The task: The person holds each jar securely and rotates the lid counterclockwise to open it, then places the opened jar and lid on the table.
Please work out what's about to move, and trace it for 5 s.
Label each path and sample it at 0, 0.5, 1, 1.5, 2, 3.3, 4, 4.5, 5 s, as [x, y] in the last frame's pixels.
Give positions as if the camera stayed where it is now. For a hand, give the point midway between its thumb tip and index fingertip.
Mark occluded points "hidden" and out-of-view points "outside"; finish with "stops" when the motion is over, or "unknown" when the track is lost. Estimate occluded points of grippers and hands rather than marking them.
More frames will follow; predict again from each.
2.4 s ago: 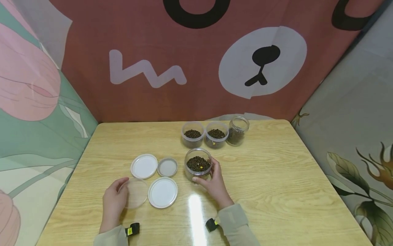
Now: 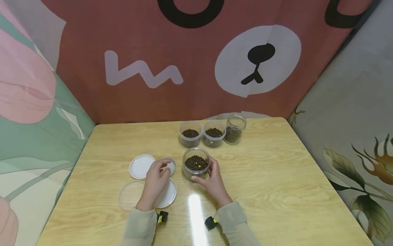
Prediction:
clear wide plastic jar of dark beans: [196, 164] [196, 164] [196, 164] [196, 163] [196, 163] [177, 148] [171, 140] [168, 136] [165, 136]
left hand: [171, 165] [187, 162] [194, 165] [195, 164] [194, 163] [174, 148] [169, 139] [166, 136] [163, 135]
right hand: [202, 166] [202, 166] [203, 167] [203, 167] [202, 166] [183, 150] [178, 143] [176, 139] [172, 139]

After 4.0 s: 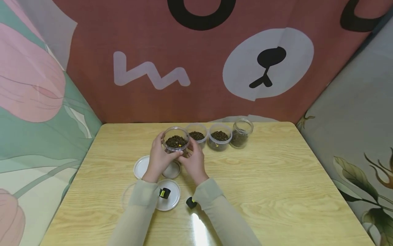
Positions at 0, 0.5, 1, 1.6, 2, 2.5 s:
clear wide plastic jar of dark beans: [176, 142] [174, 138] [170, 138] [170, 139] [171, 136] [171, 135]

